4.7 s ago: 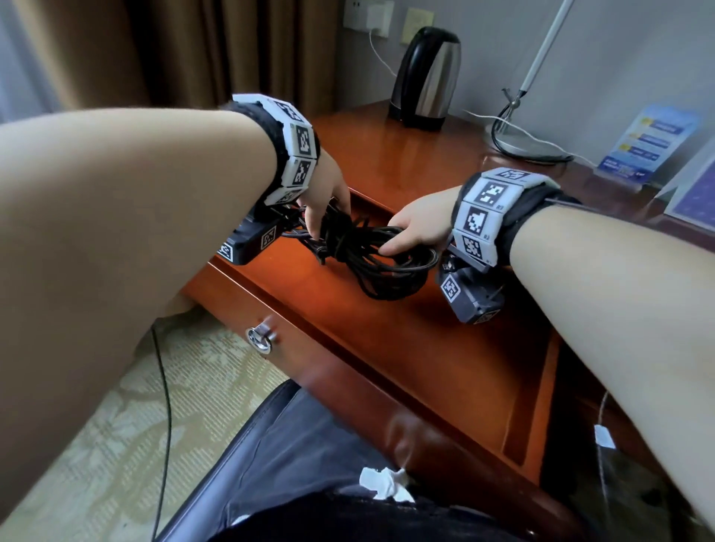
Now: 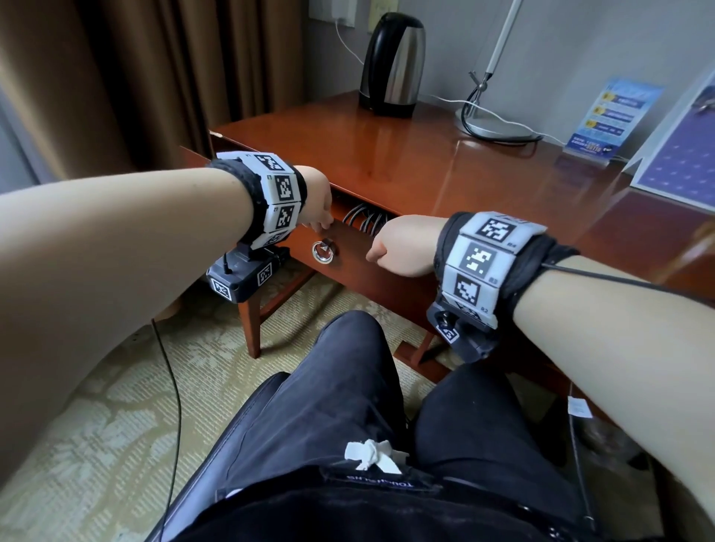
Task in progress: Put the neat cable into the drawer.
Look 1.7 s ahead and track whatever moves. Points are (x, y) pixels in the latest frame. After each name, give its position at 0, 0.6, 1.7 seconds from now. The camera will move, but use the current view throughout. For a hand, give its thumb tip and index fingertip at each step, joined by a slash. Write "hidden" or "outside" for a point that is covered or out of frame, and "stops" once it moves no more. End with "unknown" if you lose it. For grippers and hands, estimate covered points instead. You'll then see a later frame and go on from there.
wooden drawer with ring pull: (349, 256) (362, 240) (368, 234)
left hand: (332, 216)/(320, 227) (350, 211)/(340, 216) (352, 208)/(345, 213)
right hand: (385, 256)/(378, 258) (401, 249)/(379, 240) (409, 243)/(382, 234)

